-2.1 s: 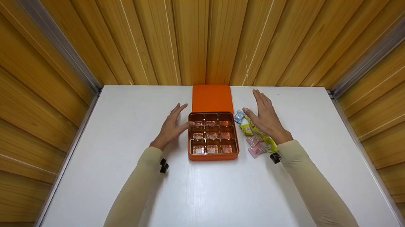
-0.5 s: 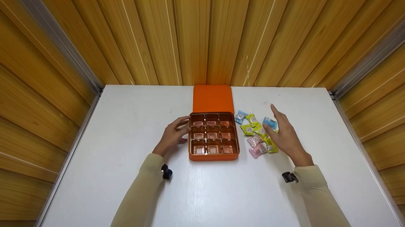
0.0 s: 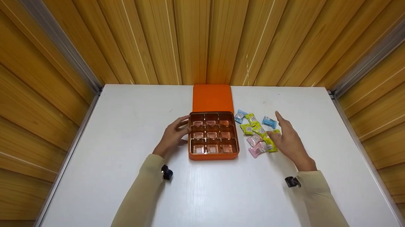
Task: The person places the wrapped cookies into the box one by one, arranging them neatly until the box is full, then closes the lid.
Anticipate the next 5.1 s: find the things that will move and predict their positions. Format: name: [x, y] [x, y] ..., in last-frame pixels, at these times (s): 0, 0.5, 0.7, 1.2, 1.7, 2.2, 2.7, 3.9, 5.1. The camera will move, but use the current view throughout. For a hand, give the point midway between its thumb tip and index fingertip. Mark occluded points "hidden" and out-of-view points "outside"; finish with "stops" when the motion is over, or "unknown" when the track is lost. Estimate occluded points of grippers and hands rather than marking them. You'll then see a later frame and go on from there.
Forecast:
yellow-green wrapped cookie: [271, 146] [271, 146] [270, 145] [270, 143] [270, 143] [271, 142] [274, 141] [276, 142] [261, 136]
right hand: [275, 124] [276, 136] [274, 139] [272, 145] [273, 147] [276, 147] [279, 145] [277, 144] [261, 139]

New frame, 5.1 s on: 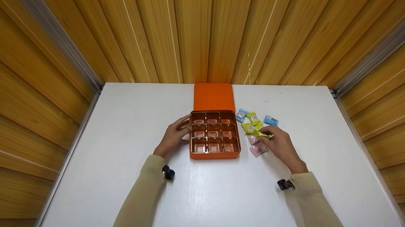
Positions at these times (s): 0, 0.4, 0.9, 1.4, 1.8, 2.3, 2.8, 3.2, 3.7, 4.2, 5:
yellow-green wrapped cookie: [263, 135] [254, 133] [241, 131] [229, 131] [221, 132] [211, 136] [204, 139] [201, 141] [199, 143] stops
right hand: [263, 138] [253, 136] [242, 135] [229, 135] [220, 136] [211, 140] [204, 143] [202, 145] [200, 147] stops

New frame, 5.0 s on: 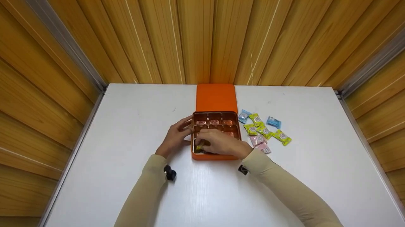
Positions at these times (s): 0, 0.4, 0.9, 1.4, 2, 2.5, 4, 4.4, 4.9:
right hand: [202, 149] [202, 148] [202, 148] [205, 145] [216, 140] [225, 139] [253, 137] [258, 139] [263, 145]

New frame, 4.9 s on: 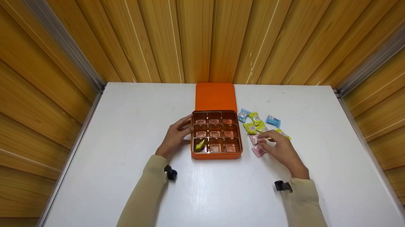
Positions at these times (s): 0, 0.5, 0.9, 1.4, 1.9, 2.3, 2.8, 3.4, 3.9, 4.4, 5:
right hand: [263, 144] [263, 151] [263, 154] [263, 154] [261, 155] [261, 154] [261, 154] [261, 152] [263, 151] [263, 150] [262, 145]

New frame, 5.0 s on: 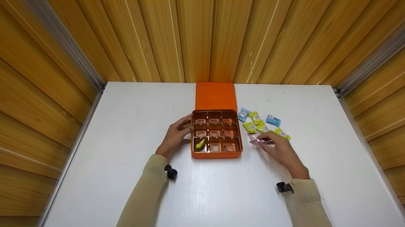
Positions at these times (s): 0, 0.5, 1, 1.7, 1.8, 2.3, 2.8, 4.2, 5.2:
pink wrapped cookie: [258, 142] [255, 137] [250, 134] [239, 133] [235, 133] [228, 135] [222, 137] [217, 145] [216, 145]
right hand: [262, 145] [259, 139] [252, 137] [238, 137] [236, 137] [230, 138] [225, 141] [219, 147] [218, 149]

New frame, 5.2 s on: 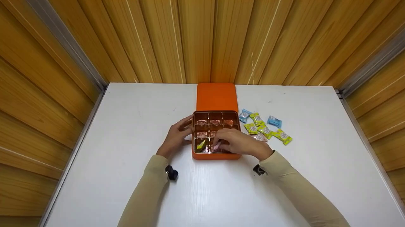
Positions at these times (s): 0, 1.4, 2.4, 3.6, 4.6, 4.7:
right hand: [219, 150] [224, 145] [240, 139] [256, 134] [261, 143] [261, 143]

